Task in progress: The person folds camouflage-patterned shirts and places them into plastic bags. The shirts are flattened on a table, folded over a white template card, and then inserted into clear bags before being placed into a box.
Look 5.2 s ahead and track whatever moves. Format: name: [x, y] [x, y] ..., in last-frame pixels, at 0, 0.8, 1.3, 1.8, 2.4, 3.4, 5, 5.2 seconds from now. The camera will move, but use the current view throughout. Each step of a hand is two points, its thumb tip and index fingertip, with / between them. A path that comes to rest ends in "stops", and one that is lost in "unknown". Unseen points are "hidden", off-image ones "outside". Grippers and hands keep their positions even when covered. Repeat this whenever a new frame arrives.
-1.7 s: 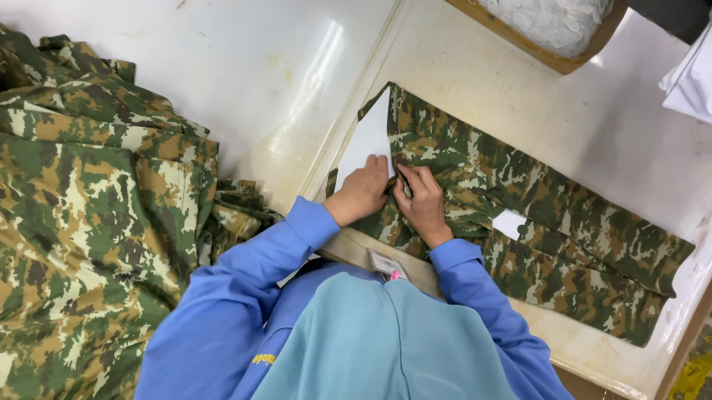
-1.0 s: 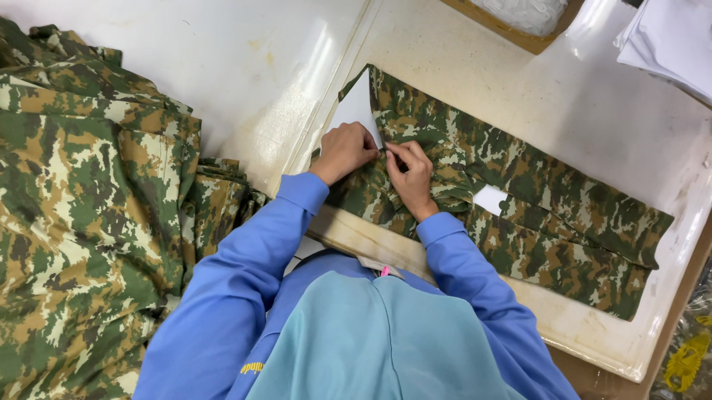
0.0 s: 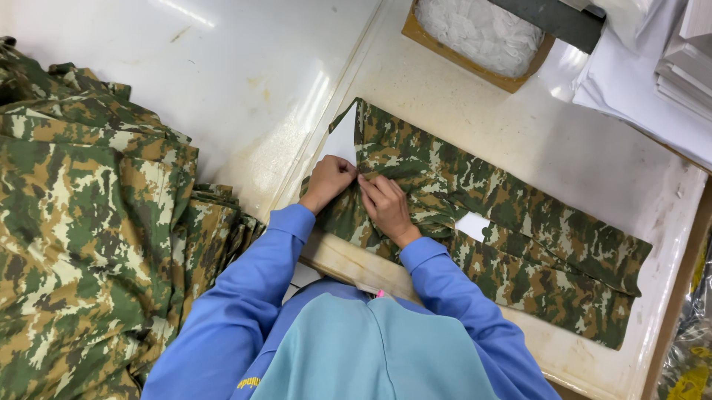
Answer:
camouflage shirt: [473, 217] [445, 180] [446, 189] [429, 218] [415, 212] [468, 216] [570, 288] [513, 238]
white template card: [342, 139] [340, 140] [341, 144] [340, 142] [341, 139] [330, 124] [434, 173] [435, 177]
small clear plastic clip: hidden hidden [406, 136] [375, 171] [352, 173] [462, 201] stops
left hand: [359, 179]/[358, 183] [360, 172]/[360, 172] [361, 175]/[359, 175] [359, 185]/[359, 177] [357, 189]/[353, 187] [374, 175]/[375, 141] [531, 318]/[566, 298] [491, 328]/[498, 282]
right hand: [365, 192]/[360, 187] [469, 21]/[474, 9] [416, 134]/[397, 129] [374, 174]/[365, 169] [349, 172]/[348, 180] [515, 226]/[504, 204] outside [544, 201]/[556, 186]

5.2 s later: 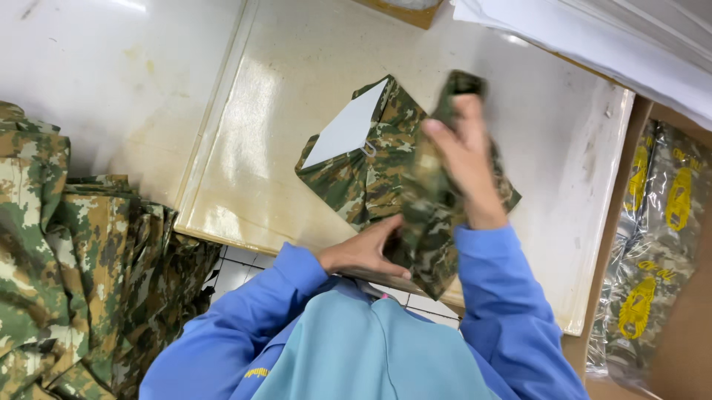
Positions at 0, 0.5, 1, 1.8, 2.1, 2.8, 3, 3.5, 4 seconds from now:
camouflage shirt: [417, 178] [356, 184] [346, 174] [353, 160] [355, 158] [365, 155] [362, 166] [359, 170] [353, 174]
white template card: [347, 128] [363, 91] [375, 92] [385, 89] [391, 77] hidden hidden hidden hidden
left hand: [410, 273]/[417, 226] [321, 177]/[324, 152] [317, 119]/[311, 114] [328, 76]/[321, 68] [324, 64]/[327, 37] [286, 233]/[287, 235] [292, 266]/[297, 254] [329, 271]/[346, 265] [292, 246]/[317, 236]
right hand: [433, 132]/[447, 114] [413, 171]/[419, 178] [419, 125]/[423, 132] [433, 115]/[442, 116] [440, 111]/[449, 111] [415, 253]/[406, 255] [417, 267]/[403, 268] [415, 139]/[426, 113] outside

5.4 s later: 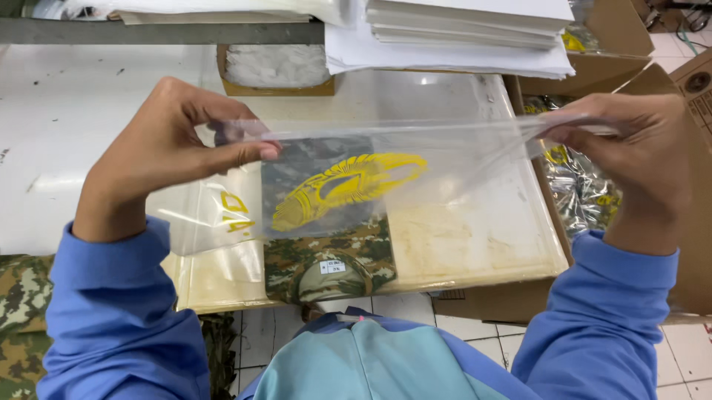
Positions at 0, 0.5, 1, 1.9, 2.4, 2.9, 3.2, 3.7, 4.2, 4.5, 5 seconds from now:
clear plastic bag with yellow emblem: [356, 183] [523, 214] [506, 252] [371, 153] [318, 89] [308, 161] [306, 154] [298, 89] [326, 102] [325, 95] [336, 110]
right hand: [543, 139]/[543, 125] [692, 144]/[710, 143] [521, 234]/[549, 202] [394, 140]/[383, 140] [446, 55]/[437, 45] [386, 218]/[373, 213] [381, 216]/[372, 206] [370, 130]/[358, 122] [384, 145]/[374, 132] [379, 139]/[369, 125] [387, 167]/[382, 147]

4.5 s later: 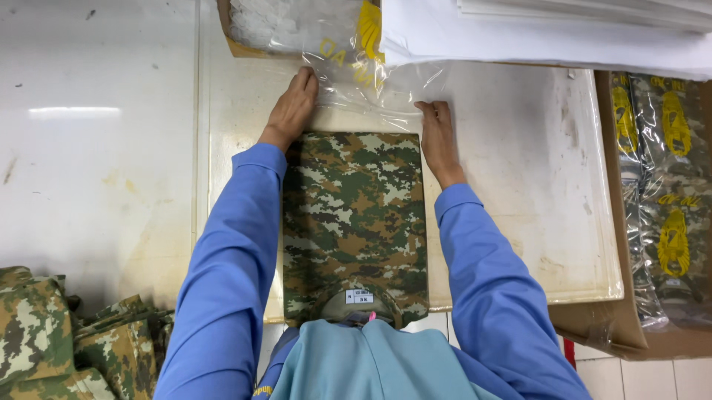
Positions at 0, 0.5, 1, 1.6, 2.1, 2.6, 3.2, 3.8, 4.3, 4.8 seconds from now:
camouflage shirt: [355, 224] [355, 224] [355, 224] [349, 227] [335, 227] [350, 233] [353, 228] [360, 241] [356, 242] [371, 249]
clear plastic bag with yellow emblem: [367, 67] [380, 89] [374, 88] [370, 101] [363, 96] [356, 103] [332, 122] [347, 153] [350, 212] [372, 246]
left hand: [305, 103]/[319, 90] [326, 135]/[327, 120] [316, 135]/[316, 125] [279, 151]/[264, 134] [265, 159]/[272, 154] [298, 159]/[300, 152] [285, 193]/[288, 188] [315, 204]/[307, 208] [314, 315]/[305, 312] [312, 348]/[304, 356]
right hand: [431, 130]/[420, 111] [437, 169]/[435, 145] [436, 164]/[430, 148] [405, 180]/[400, 164] [306, 140]/[304, 136] [294, 139]/[295, 140] [385, 190]/[369, 177] [421, 186]/[422, 188] [430, 294]/[430, 293] [451, 342]/[447, 326]

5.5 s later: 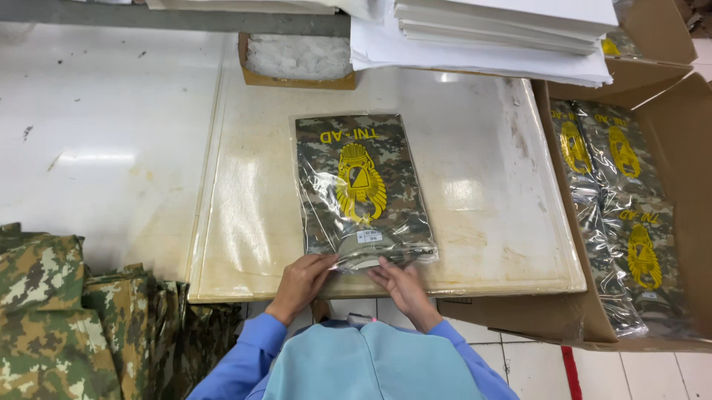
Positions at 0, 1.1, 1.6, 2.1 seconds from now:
camouflage shirt: [363, 191] [327, 194] [331, 203] [349, 202]
clear plastic bag with yellow emblem: [363, 191] [330, 199] [335, 206] [354, 202]
left hand: [330, 273]/[338, 266] [321, 291]/[322, 255] [330, 211]/[331, 182] [368, 216]/[369, 186]
right hand: [381, 268]/[386, 259] [397, 242]/[390, 252] [441, 228]/[444, 221] [416, 231]/[422, 246]

